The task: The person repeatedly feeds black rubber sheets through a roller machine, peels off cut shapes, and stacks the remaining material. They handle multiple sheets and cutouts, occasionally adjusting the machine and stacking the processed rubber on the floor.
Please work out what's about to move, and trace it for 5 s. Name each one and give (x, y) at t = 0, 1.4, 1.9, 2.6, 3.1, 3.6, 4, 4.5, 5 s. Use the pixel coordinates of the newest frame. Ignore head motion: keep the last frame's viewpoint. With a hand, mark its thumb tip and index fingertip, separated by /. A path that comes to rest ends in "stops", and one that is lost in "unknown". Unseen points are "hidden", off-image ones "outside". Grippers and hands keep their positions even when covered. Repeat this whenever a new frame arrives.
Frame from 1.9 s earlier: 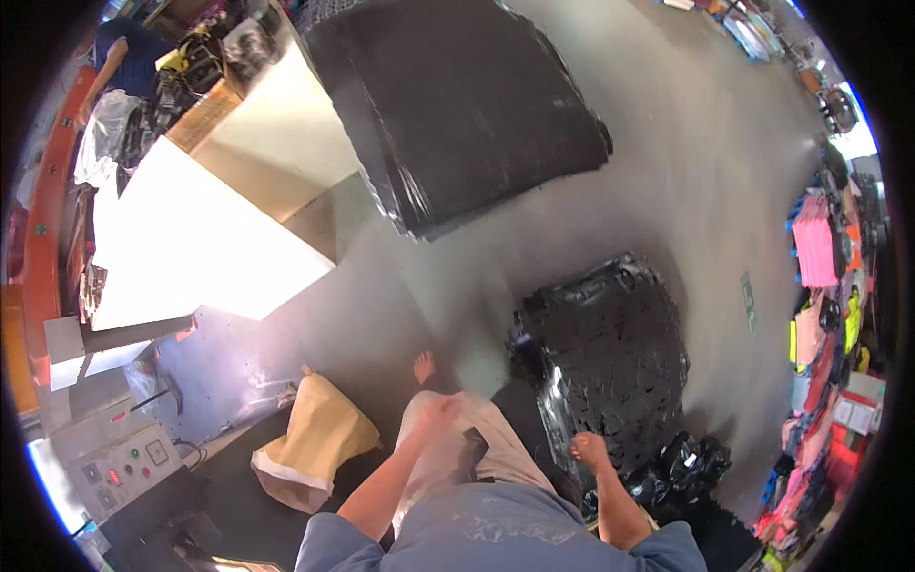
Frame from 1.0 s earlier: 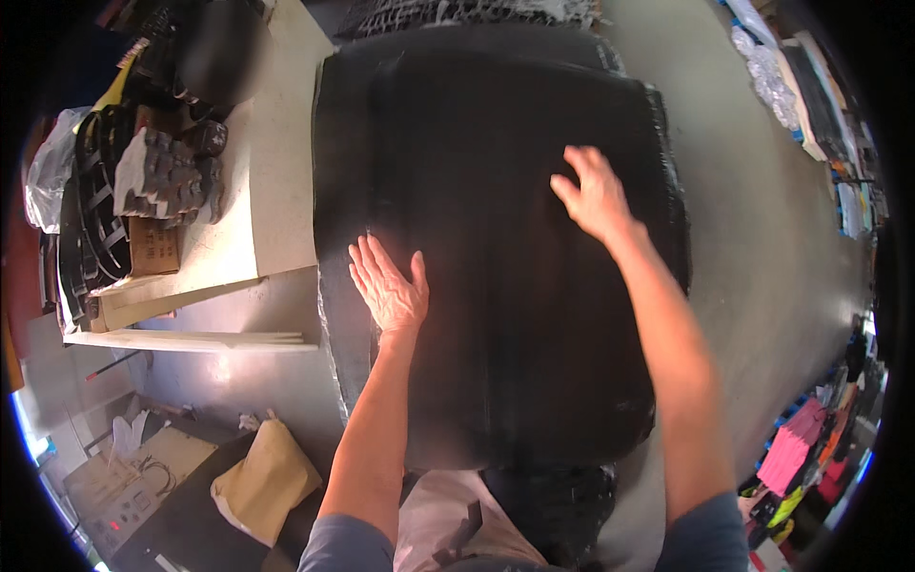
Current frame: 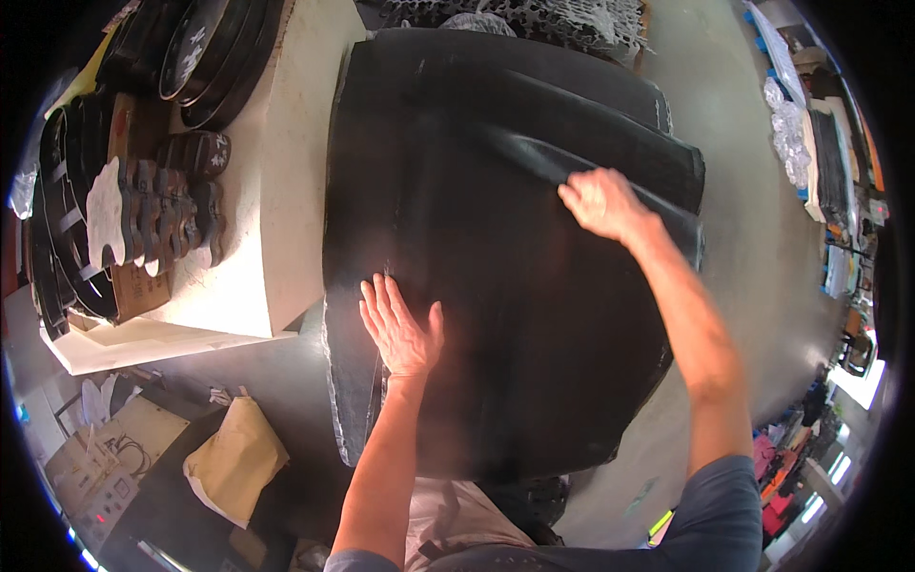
black rubber sheet: (522, 293) (523, 487) outside outside outside outside outside outside outside
left hand: (434, 305)/(385, 277) (479, 485)/(469, 444) outside (207, 565)/(200, 545) outside outside outside outside outside
right hand: (563, 193)/(580, 200) outside outside unknown

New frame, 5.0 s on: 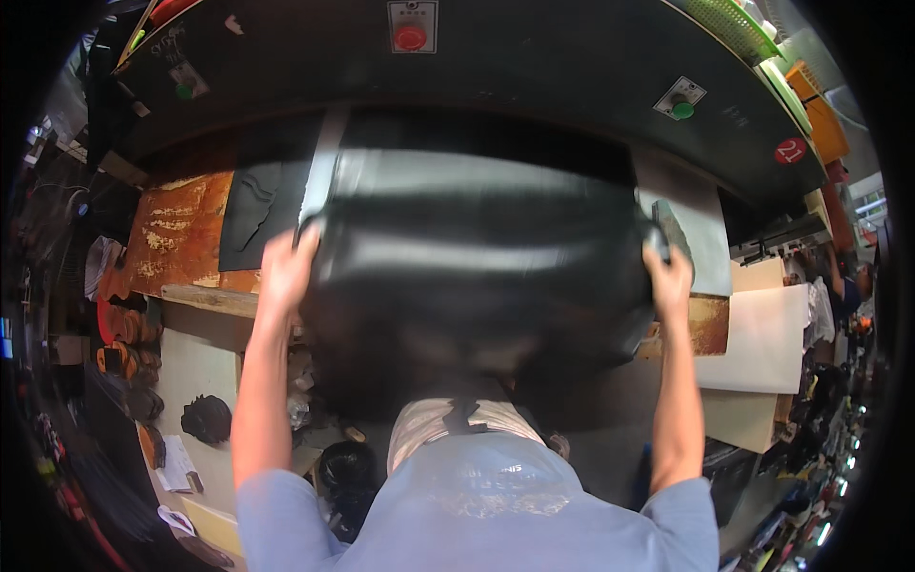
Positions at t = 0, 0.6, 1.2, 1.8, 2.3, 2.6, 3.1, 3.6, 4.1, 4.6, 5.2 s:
black rubber sheet: (479, 250) (488, 247) (483, 252) (474, 207) (480, 210) stops
grey sole-shaped cutting die: (672, 236) (672, 236) (672, 236) (672, 236) (672, 236) (661, 223) (662, 234) (534, 195) (405, 190) stops
white plastic cutting board: (522, 200) (522, 200) (522, 200) (522, 200) (522, 200) (522, 200) (522, 200) (522, 200) (511, 275) (519, 296) (499, 314)
left hand: (319, 229)/(321, 239) (327, 283)/(318, 286) (317, 233)/(301, 250) (343, 134)/(329, 140) (349, 137)/(336, 132) (360, 165)/(337, 150) (331, 178)/(312, 168) (325, 174)/(325, 161) (316, 176)/(310, 159) (307, 183)/(279, 175) (312, 184)/(291, 175)
right hand: (644, 248)/(649, 255) (629, 317)/(645, 324) (636, 274)/(656, 289) (617, 169)/(633, 184) (618, 180)/(629, 180) (647, 237)/(671, 224) (651, 267)/(672, 228) (528, 239)/(549, 191) (548, 203)/(564, 189) (707, 246)/(731, 253) (711, 276)/(726, 283)

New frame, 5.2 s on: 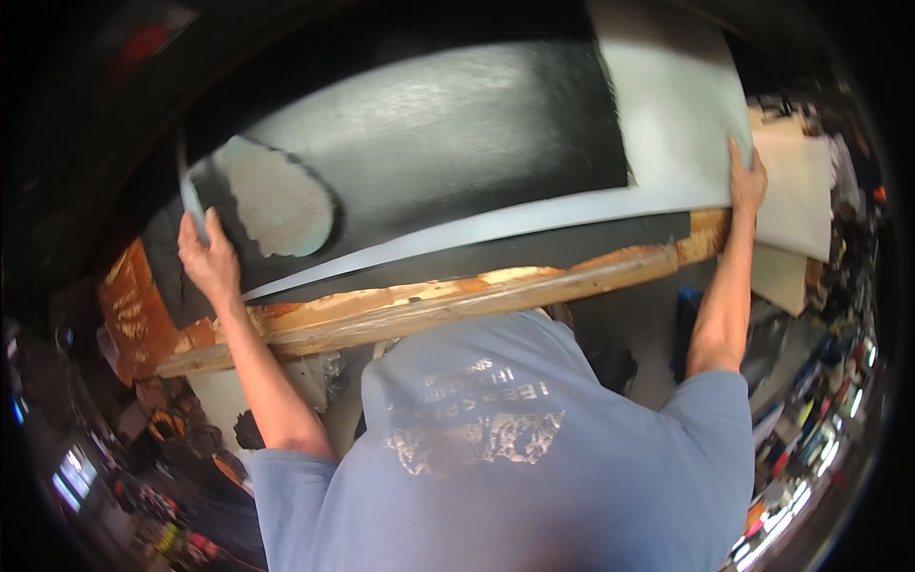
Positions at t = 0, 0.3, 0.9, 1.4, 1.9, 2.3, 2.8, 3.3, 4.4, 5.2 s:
grey sole-shaped cutting die: (274, 197) (274, 197) (238, 212) (240, 213) (244, 214) (248, 214) (250, 212) (250, 226) hidden (305, 322)
white plastic cutting board: (479, 226) (448, 233) (461, 230) (437, 238) stops
worn wooden sliding table: (436, 300) (436, 300) (436, 300) (436, 300) (436, 300) (436, 300) (436, 300) (380, 295) (397, 301) (365, 447)
left hand: (210, 212)/(189, 212) (223, 210)/(206, 200) (236, 231)/(221, 206) (218, 253)/(203, 230) (232, 267)/(210, 249) (238, 272)/(212, 257) (218, 304)/(211, 284) (325, 305)/(321, 317) (305, 297)/(305, 306) (292, 357)/(269, 338)
right hand: (731, 143)/(749, 148) (680, 101)/(703, 82) (280, 257)/(256, 200) (281, 261)/(261, 195) (292, 253)/(266, 197) (296, 259)/(271, 201) (303, 262)/(273, 200) (287, 267)/(269, 211) (522, 233)/(533, 241) (322, 358)/(296, 322)

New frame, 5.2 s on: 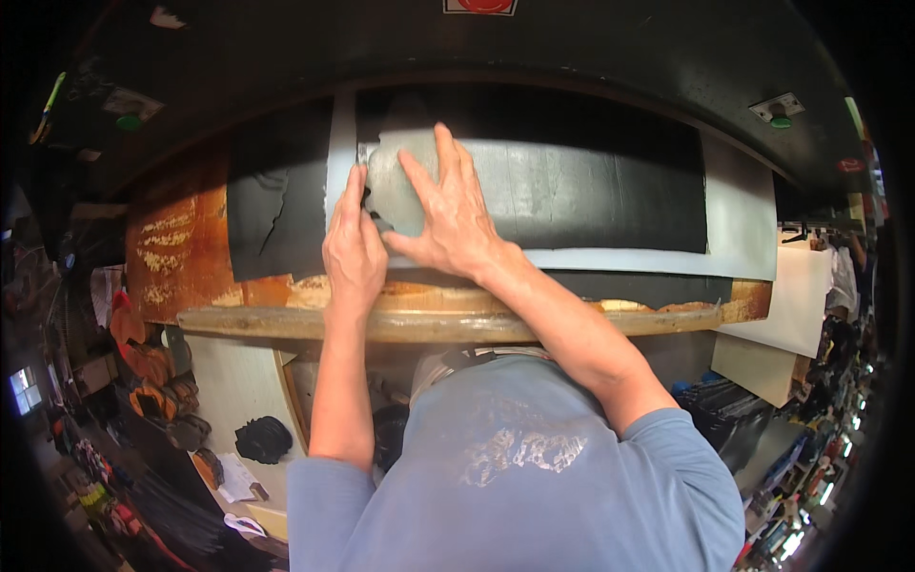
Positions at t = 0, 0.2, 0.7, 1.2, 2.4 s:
grey sole-shaped cutting die: (403, 172) (440, 177) (509, 193) (483, 208) (483, 208)
worn wooden sliding table: (457, 312) (457, 312) (457, 312) (536, 340) (514, 343)
left hand: (358, 211)/(355, 161) (374, 235)/(369, 192) (454, 309)/(463, 296) (438, 295)/(436, 295) (452, 297)/(450, 294)
right hand: (394, 229)/(406, 154) (445, 240)/(455, 155) (512, 259)/(508, 201) (777, 170)/(762, 170) (548, 262)/(571, 229)

